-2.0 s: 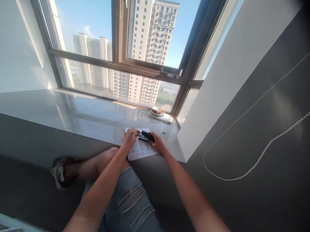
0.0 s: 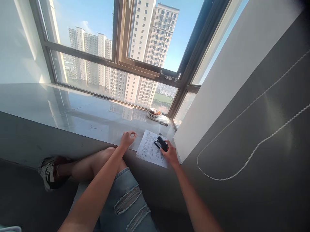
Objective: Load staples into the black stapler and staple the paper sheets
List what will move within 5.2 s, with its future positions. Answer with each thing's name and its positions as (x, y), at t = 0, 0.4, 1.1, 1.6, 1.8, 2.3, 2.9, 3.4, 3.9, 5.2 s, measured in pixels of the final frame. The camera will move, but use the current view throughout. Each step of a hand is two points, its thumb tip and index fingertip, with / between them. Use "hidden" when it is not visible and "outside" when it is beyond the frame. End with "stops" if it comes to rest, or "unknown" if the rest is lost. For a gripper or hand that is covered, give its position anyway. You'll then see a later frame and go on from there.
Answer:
black stapler: (162, 144) (162, 143) (162, 143) (162, 143) (162, 143) (148, 136) (146, 138) (159, 136) (163, 140) (147, 136)
printed paper sheets: (153, 148) (154, 146) (138, 138) (120, 135) (135, 140) (142, 139) (142, 140) (141, 137) (141, 136) (143, 142)
left hand: (136, 135)/(136, 135) (134, 132)/(134, 134) (125, 129)/(127, 131) (127, 129)/(129, 131) (130, 130)/(132, 131) (136, 140)/(139, 138) (135, 138)/(138, 136) (129, 139)/(133, 136) (130, 135)/(134, 133) (132, 124)/(137, 125)
right hand: (160, 148)/(162, 141) (169, 133)/(167, 133) (141, 129)/(140, 125) (132, 126)/(133, 120) (140, 130)/(141, 123) (149, 130)/(150, 130) (150, 136)/(148, 134) (161, 138)/(161, 134) (165, 141)/(166, 137) (155, 134)/(152, 134)

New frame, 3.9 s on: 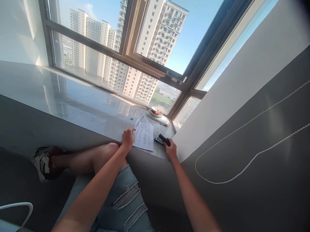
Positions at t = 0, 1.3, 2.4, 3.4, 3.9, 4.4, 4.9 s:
black stapler: (163, 140) (148, 135) stops
printed paper sheets: (144, 134) (146, 141) stops
strip of staples: hidden hidden hidden hidden (136, 124) (142, 129) (147, 135)
left hand: (132, 132)/(136, 131) (135, 122)/(139, 123) (131, 123)/(139, 126) (139, 129)/(140, 128) (137, 125)/(135, 123) (146, 131)/(142, 129) (150, 138)/(148, 134)
right hand: (166, 142)/(167, 138) (156, 134)/(153, 133) (154, 135)/(153, 132) (155, 135)/(151, 134) (152, 135)/(154, 132) (151, 135)/(153, 130) (148, 142)/(145, 139)

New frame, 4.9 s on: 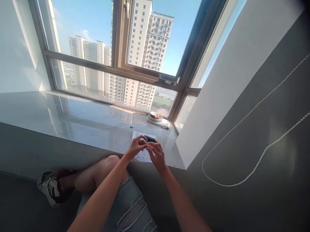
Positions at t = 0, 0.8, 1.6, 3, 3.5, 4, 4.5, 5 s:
strip of staples: (146, 142) (166, 141) (162, 135) (169, 139) stops
strip of staples: (131, 128) (132, 127) (137, 129) (139, 135) (141, 139) hidden hidden hidden
left hand: (150, 145)/(147, 141) (130, 127)/(133, 126) (136, 130)/(138, 130) (139, 135)/(138, 135) (141, 139)/(142, 139) (141, 140)/(141, 140) (138, 141)/(138, 135) (146, 145)/(146, 136)
right hand: (148, 149)/(145, 146) (166, 142)/(166, 142) (163, 137)/(161, 136) (152, 143)/(151, 138) stops

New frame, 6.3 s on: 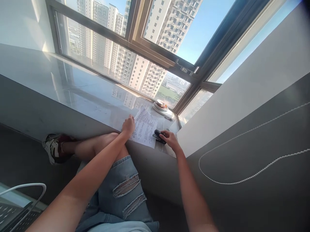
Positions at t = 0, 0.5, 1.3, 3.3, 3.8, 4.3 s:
black stapler: (160, 136) (157, 136) (157, 137) (147, 121) stops
printed paper sheets: (144, 128) (143, 129) (143, 131) (124, 124) (140, 133) (147, 133)
left hand: (134, 119)/(134, 119) (135, 120)/(134, 119) (134, 122)/(134, 121) (136, 117)/(138, 121) (139, 117)/(141, 122) (137, 119)/(138, 125)
right hand: (160, 135)/(159, 133) (155, 125)/(154, 129) (157, 125)/(154, 129) (137, 114)/(136, 112) (145, 120)/(145, 115) (155, 122)/(154, 118)

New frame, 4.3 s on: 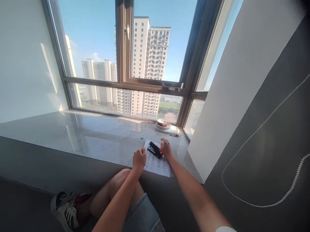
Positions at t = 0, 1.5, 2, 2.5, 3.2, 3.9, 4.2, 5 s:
strip of staples: hidden hidden hidden hidden (151, 149) (175, 146) stops
left hand: (143, 148)/(146, 153) (139, 143)/(144, 141) (138, 144)/(143, 142) (142, 143)/(143, 143) (155, 148)/(151, 147) (143, 139)/(144, 138) (142, 140)/(144, 138) (146, 145)/(148, 143)

